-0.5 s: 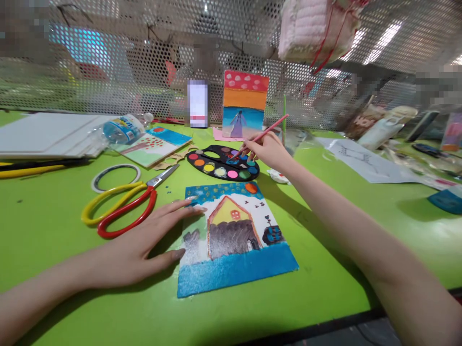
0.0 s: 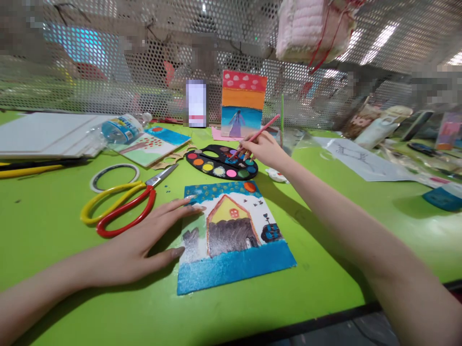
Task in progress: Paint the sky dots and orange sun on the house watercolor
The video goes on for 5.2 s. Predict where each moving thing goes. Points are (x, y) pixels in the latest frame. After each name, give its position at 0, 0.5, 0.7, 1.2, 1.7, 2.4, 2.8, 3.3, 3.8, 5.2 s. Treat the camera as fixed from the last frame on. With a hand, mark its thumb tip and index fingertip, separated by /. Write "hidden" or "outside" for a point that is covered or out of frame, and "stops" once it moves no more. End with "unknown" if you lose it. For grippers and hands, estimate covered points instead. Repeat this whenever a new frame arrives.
pink paintbrush: (254, 136) (256, 134) (257, 133) (281, 122) (314, 171) (301, 177) (298, 179) (299, 178) (300, 179) (305, 177)
left hand: (181, 250)/(198, 210) (180, 248)/(197, 211) (181, 250)/(198, 211) (180, 251)/(197, 212) (177, 254)/(195, 210) (170, 251)/(187, 212) stops
right hand: (242, 142)/(241, 148) (244, 142)/(247, 144) (245, 141)/(249, 144) (259, 129)/(260, 139) (292, 170)/(284, 170) (291, 176)/(280, 176) (287, 181)/(277, 180) (288, 179)/(277, 179) stops

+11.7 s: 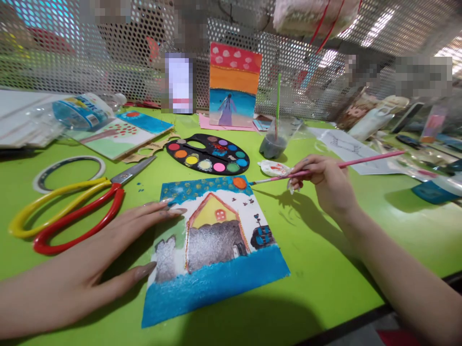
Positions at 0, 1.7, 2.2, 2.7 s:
pink paintbrush: (326, 168) (321, 162) (315, 164) (315, 163)
right hand: (304, 168)/(295, 173) (301, 168)/(291, 170) (293, 171)/(284, 173) (296, 169)/(285, 171)

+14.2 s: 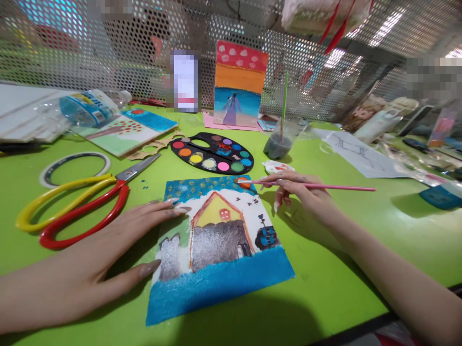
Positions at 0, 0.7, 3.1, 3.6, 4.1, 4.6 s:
pink paintbrush: (306, 185) (314, 184) (320, 186) (315, 188) (332, 183) (304, 190)
right hand: (275, 181)/(261, 184) (280, 179)/(266, 182) (288, 186)/(271, 186) (285, 187)/(272, 190) (297, 183)/(281, 187) (275, 185)/(260, 188)

